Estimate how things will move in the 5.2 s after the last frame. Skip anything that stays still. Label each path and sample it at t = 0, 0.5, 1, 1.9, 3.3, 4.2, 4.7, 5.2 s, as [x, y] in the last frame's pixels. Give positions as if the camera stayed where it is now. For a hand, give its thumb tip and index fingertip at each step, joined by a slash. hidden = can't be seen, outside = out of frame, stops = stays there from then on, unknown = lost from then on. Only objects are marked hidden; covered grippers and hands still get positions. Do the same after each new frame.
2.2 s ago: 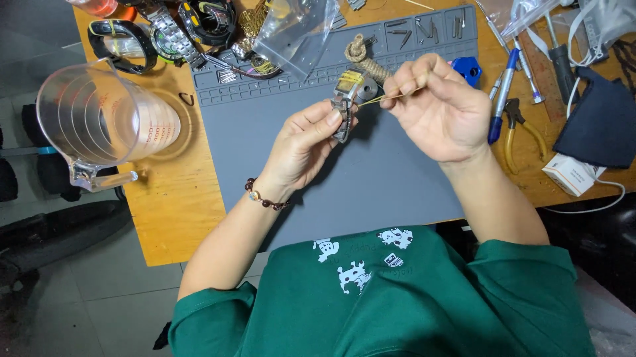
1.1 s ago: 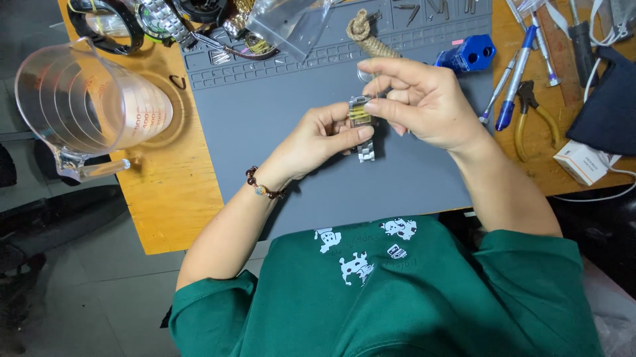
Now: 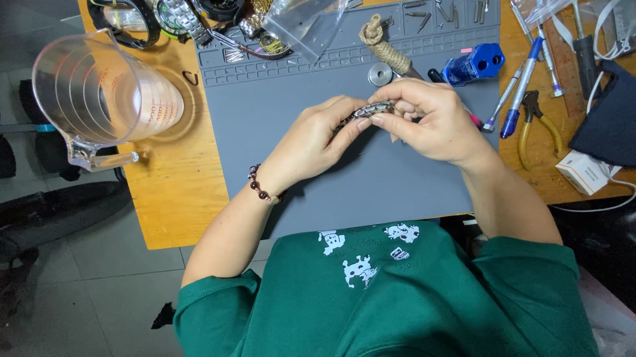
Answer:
metal-link watch with rectangular gold face: [369, 110] [364, 103] [369, 107] [344, 91] [306, 66] [353, 100] [318, 78] [328, 81]
thin yellow rubber band: hidden [371, 116] [365, 117] hidden [348, 68] [346, 80] [345, 86] [350, 92]
left hand: [365, 119]/[370, 111] [355, 112]/[356, 104] [359, 114]/[366, 106] [339, 97]/[346, 108] [306, 65]/[316, 62] [352, 109]/[353, 102] [322, 82]/[331, 80] [325, 81]/[339, 80]
right hand: [378, 115]/[373, 103] [370, 129]/[367, 92] [376, 123]/[369, 107] [381, 102]/[343, 102] [508, 29]/[436, 62] [413, 149]/[366, 78] [359, 117]/[364, 101] [386, 129]/[382, 137]

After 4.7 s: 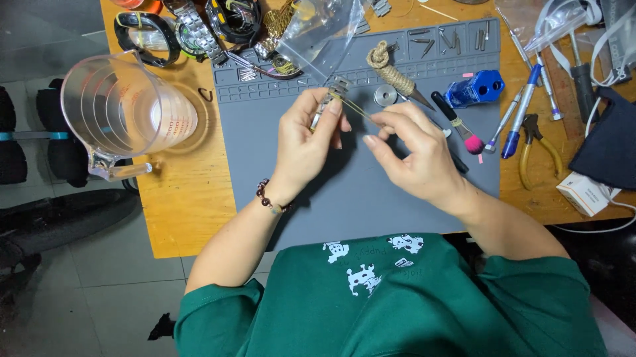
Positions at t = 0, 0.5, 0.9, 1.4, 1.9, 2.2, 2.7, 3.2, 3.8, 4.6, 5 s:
metal-link watch with rectangular gold face: [330, 99] [339, 102] [340, 106] [362, 124] [351, 109] [339, 107] [328, 101] [350, 110] [347, 112] [340, 107] [338, 104]
thin yellow rubber band: [356, 108] [361, 113] [365, 102] [379, 123] [366, 119] [355, 122] [360, 105] [374, 115] [362, 117] [368, 111] [367, 106]
left hand: [334, 104]/[342, 102] [336, 102]/[349, 101] [339, 108]/[347, 103] [362, 128]/[366, 115] [352, 119]/[352, 112] [343, 115]/[338, 113] [326, 99]/[336, 93] [352, 118]/[360, 107] [350, 118]/[349, 109] [339, 102]/[349, 99] [341, 108]/[347, 100]
right hand: [368, 137]/[373, 122] [394, 149]/[390, 157] [491, 72]/[435, 108] [481, 80]/[373, 101] [373, 145]/[371, 131] [361, 166]/[358, 157] [477, 102]/[420, 98] [504, 75]/[412, 64] [376, 153]/[373, 123] [471, 110]/[416, 106] [499, 73]/[410, 60]

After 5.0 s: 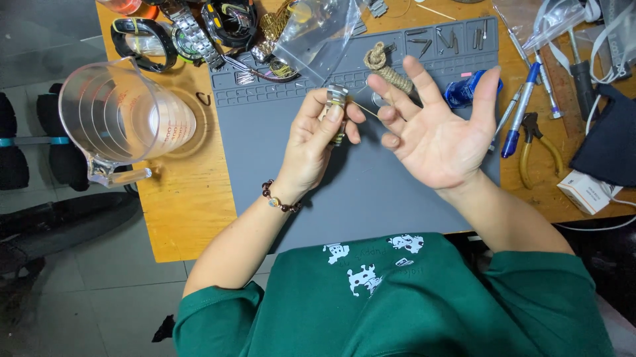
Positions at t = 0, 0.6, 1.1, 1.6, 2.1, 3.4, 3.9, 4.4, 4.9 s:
metal-link watch with rectangular gold face: [336, 107] [346, 109] [331, 101] [348, 102] hidden hidden [427, 186] [398, 176] [406, 162]
thin yellow rubber band: [365, 109] [358, 116] [350, 113] [373, 109] hidden hidden hidden hidden hidden
small clear zip bag: [545, 23] [545, 23] [545, 23] [545, 23] [545, 23] hidden [407, 199] [376, 187] [376, 184]
left hand: [339, 112]/[345, 103] [348, 118]/[344, 115] [334, 108]/[343, 104] [350, 109]/[353, 95] [353, 118]/[363, 110] [360, 136]/[366, 128] [392, 209]/[399, 216] [372, 159]/[356, 165] [369, 155]/[351, 161]
right hand: [498, 74]/[407, 62] [370, 168]/[366, 119] [389, 146]/[372, 137] [519, 67]/[419, 44] [402, 155]/[393, 86] unknown

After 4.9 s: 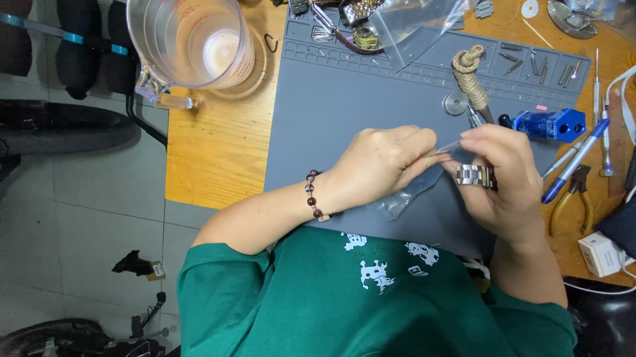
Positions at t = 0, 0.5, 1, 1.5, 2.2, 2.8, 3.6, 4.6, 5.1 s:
metal-link watch with rectangular gold face: [474, 176] [476, 174] [463, 171] [469, 164] [451, 196] [443, 212] [415, 234] [416, 196] [416, 157]
small clear zip bag: [413, 186] [417, 186] [418, 183] [428, 191] [390, 190] [405, 240] [418, 236] [471, 177] [456, 157]
left hand: [442, 157]/[416, 156] [440, 151]/[420, 158] [441, 154]/[422, 161] [445, 170]/[448, 148] [450, 201]/[469, 180] [437, 263]/[447, 245] [422, 268]/[478, 209] [430, 204]/[428, 198] [438, 152]/[456, 125]
right hand: [448, 161]/[463, 146] [468, 147]/[466, 150] [464, 159]/[458, 154] [466, 149]/[463, 146] [445, 201]/[433, 194] [456, 224]/[425, 203] [432, 242]/[440, 230] [522, 152]/[534, 134] unknown

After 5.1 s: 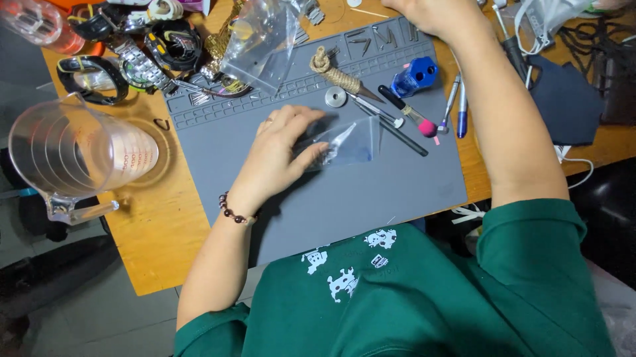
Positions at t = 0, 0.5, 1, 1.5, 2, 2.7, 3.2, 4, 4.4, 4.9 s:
metal-link watch with rectangular gold face: [318, 159] [303, 167] stops
small clear zip bag: [343, 144] [326, 157] stops
small silver watch with round white face: hidden hidden [321, 189] [329, 61] [329, 27] [336, 45] [314, 73] [273, 123] [283, 128] [242, 129]
left hand: [326, 148]/[327, 119] [324, 139]/[329, 144] [262, 108]/[265, 76] [327, 66]/[316, 68] [347, 44]/outside [333, 32]/outside outside [303, 12]/outside [307, 22]/[307, 6] [311, 16]/outside

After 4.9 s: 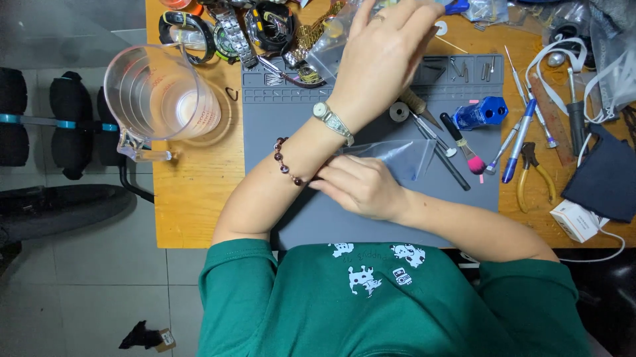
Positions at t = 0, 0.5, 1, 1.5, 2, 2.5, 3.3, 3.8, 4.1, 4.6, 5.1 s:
small silver watch with round white face: [321, 110] [348, 122] [382, 123] [369, 90] [380, 107] [390, 155] [368, 141] [367, 145] [371, 153] [375, 151] [374, 140]
left hand: [423, 25]/[438, 10] [418, 49]/[425, 44] [467, 54]/[466, 54] [519, 29]/[521, 39] [514, 57]/[528, 58] [534, 168]/[538, 160] [500, 161]/[494, 153] [494, 158]/[488, 152] [495, 166]/[487, 159] [512, 146]/[504, 144] [505, 137]/[494, 136]
right hand: [316, 181]/[321, 173] [354, 135]/[366, 128] [387, 134]/[399, 131] [410, 132]/[401, 120] [387, 160]/[386, 152] [380, 167]/[368, 155] [375, 166]/[362, 169] [370, 158]/[360, 161] [369, 159]/[362, 159] [375, 160]/[370, 139] [376, 159]/[368, 160]

